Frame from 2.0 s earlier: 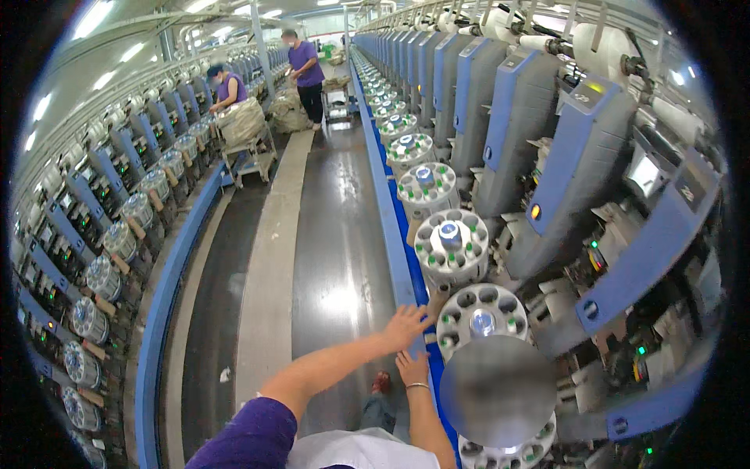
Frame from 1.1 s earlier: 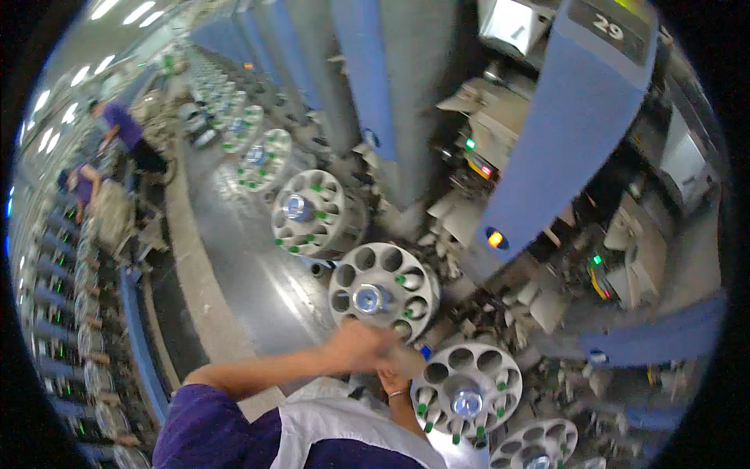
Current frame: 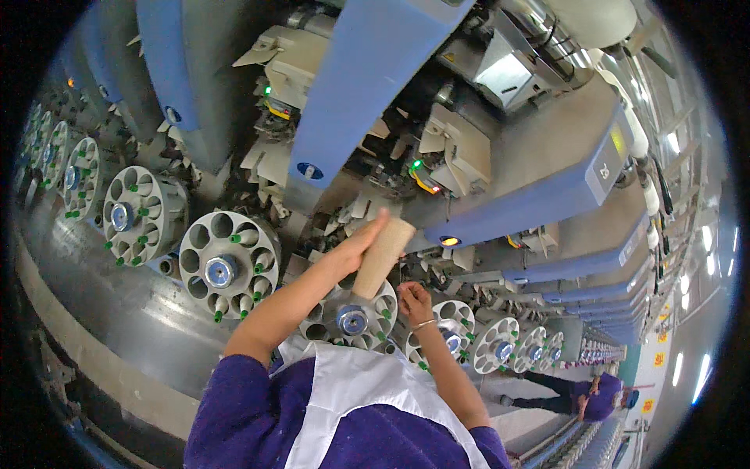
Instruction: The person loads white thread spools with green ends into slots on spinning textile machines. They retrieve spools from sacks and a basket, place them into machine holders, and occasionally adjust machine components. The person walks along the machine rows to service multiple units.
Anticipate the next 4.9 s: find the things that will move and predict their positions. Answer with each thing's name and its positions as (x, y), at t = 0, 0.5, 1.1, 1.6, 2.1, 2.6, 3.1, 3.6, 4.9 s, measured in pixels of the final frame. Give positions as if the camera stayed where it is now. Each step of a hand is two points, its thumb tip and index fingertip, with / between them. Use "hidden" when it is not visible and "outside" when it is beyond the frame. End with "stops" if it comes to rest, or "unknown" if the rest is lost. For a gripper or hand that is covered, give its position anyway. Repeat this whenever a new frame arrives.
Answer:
brown cardboard cone: (382, 256) (413, 219) (584, 69) outside outside (582, 11) stops
large white yarn package: (592, 19) (592, 19) (592, 19) outside outside stops
cradle arm with black handle: (658, 60) (658, 60) (658, 60) (646, 52) (641, 57) (637, 60) (642, 73) hidden (688, 120)
left hand: (386, 214)/(393, 224) (429, 240)/(423, 193) (595, 95)/(577, 40) (599, 34)/(619, 13) (594, 36)/(607, 24) (441, 253)/(451, 246) (380, 305)/(406, 286) (182, 344)/(180, 325) (592, 55)/(606, 27)
right hand: (406, 278)/(404, 282) (502, 198)/(509, 193) (664, 83)/(668, 75) (651, 53)/(663, 67) (653, 69)/(662, 82) (651, 73)/(649, 75) (645, 90)/(647, 92) (571, 219)/(588, 214) (684, 140)/(671, 142)

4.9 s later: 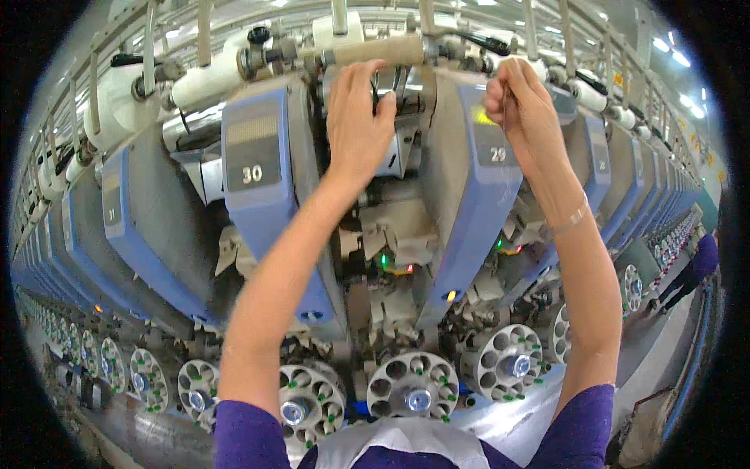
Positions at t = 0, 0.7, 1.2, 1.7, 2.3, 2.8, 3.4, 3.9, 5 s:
brown cardboard cone: (375, 53) (401, 46) (384, 129) (425, 134) (389, 101) (360, 36) (366, 49) hidden hidden
cradle arm with black handle: (487, 43) (462, 28) (488, 30) (488, 30) (488, 30) (472, 24) hidden hidden hidden
left hand: (389, 103)/(376, 69) (403, 57)/(404, 20) (410, 114)/(349, 61) (443, 151)/(403, 87) (409, 110)/(373, 66) (410, 39)/(412, 13) (423, 86)/(410, 78) (305, 396)/(305, 387) (146, 399)/(138, 385)
right hand: (502, 64)/(495, 82) (467, 29)/(466, 26) outside outside/(420, 1) (478, 23)/(484, 5) (487, 33)/(487, 31) (462, 49)/(467, 39) (329, 375)/(324, 367) (171, 412)/(179, 403)

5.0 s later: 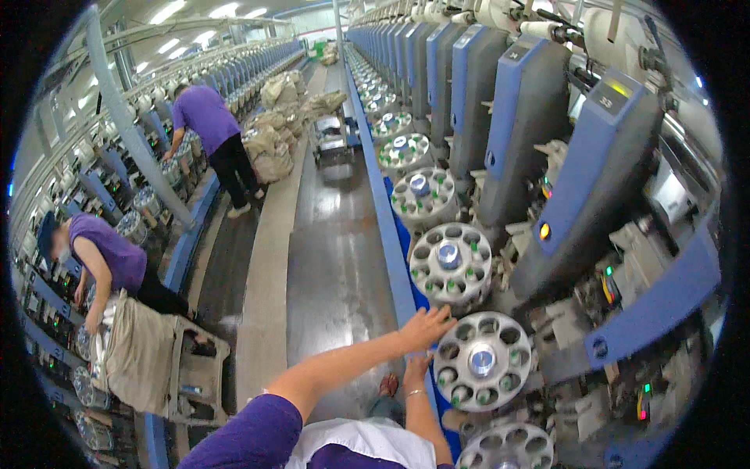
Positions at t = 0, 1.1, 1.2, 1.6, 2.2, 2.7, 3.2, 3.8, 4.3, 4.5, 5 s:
brown cardboard cone: hidden (432, 136) (439, 146) (474, 192) (533, 200) (526, 160) (582, 66) (614, 45) hidden hidden hidden
cradle arm with black handle: (654, 35) hidden hidden hidden hidden hidden (649, 32) (664, 47) hidden hidden hidden
left hand: (433, 337)/(451, 324) (426, 129)/(445, 131) (436, 132)/(450, 137) (482, 172)/(492, 185) (535, 207)/(540, 189) (521, 172)/(535, 148) (603, 73)/(599, 49) (645, 72)/(645, 45) (562, 175)/(566, 178) (539, 229)/(542, 229) (505, 448)/(519, 453)
right hand: (418, 351)/(431, 350) (501, 222)/(513, 205) (508, 207)/(515, 199) (534, 208)/(531, 214) (555, 157)/(557, 162) (544, 125)/(549, 122) (657, 38)/(659, 30) unknown

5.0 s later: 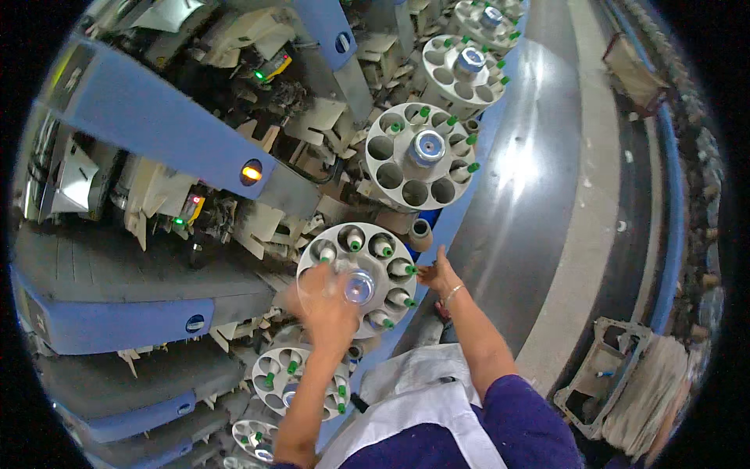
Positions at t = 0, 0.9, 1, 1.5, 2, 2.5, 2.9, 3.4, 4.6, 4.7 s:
brown cardboard cone: (420, 233) (275, 290) (273, 272) (305, 293) (296, 246) (247, 217) (202, 221) (176, 213) (185, 198) (186, 198)
left hand: (343, 303)/(336, 285) (222, 294)/(236, 261) (212, 267)/(235, 247) (252, 296)/(263, 262) (226, 260)/(237, 237) (234, 222)/(194, 226) (185, 242)/(145, 245) (172, 227)/(129, 246) (179, 209)/(128, 217) (181, 209)/(130, 215)
right hand: (443, 245)/(427, 259) (395, 175)/(369, 189) (321, 180)/(310, 190) (230, 242)/(232, 234) (284, 238)/(288, 236) (96, 222)/(88, 220) (80, 215)/(81, 207) unknown

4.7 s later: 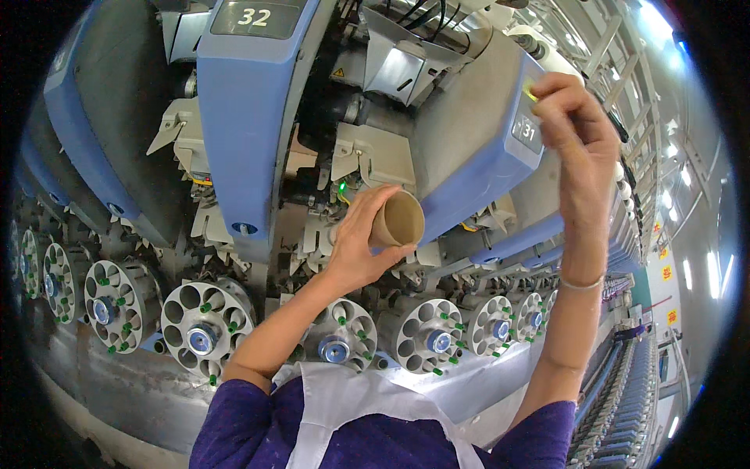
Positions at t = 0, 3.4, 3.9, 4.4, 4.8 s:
brown cardboard cone: (395, 219) outside outside hidden hidden
left hand: (410, 245)/(398, 187) (398, 257)/(403, 244) (414, 252)/(415, 242) (255, 383)/(247, 365) (124, 435)/(110, 423)
right hand: (539, 120)/(540, 116) (548, 16)/(547, 22) unknown

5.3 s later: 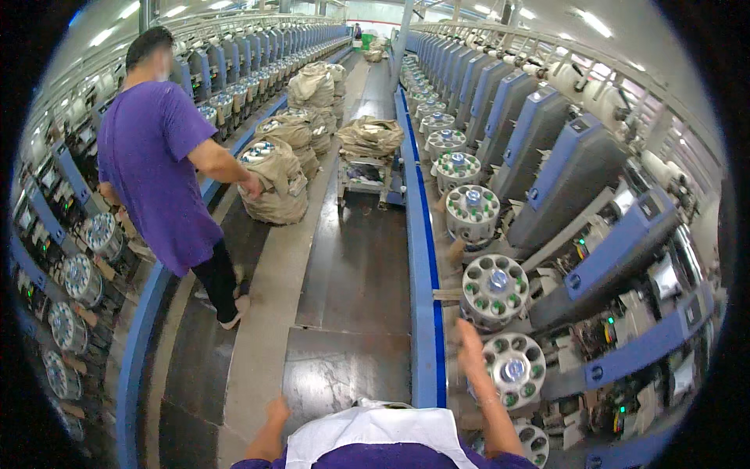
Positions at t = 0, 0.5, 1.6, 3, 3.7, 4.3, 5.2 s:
pair of white thread spools with green ends: hidden hidden hidden (417, 69) (429, 71) (440, 91) (450, 117)
left hand: (295, 405)/(292, 399) (311, 289)/(309, 288) (374, 140)/(376, 138) (417, 56)/(419, 59) (430, 58)/(432, 60) (441, 80)/(443, 82) (452, 119)/(452, 123)
right hand: (465, 347)/(457, 323) (399, 243)/(392, 235) (388, 135)/(386, 132) (427, 77)/(427, 82) (469, 99)/(469, 100) (458, 124)/(456, 126) (465, 103)/(463, 104)

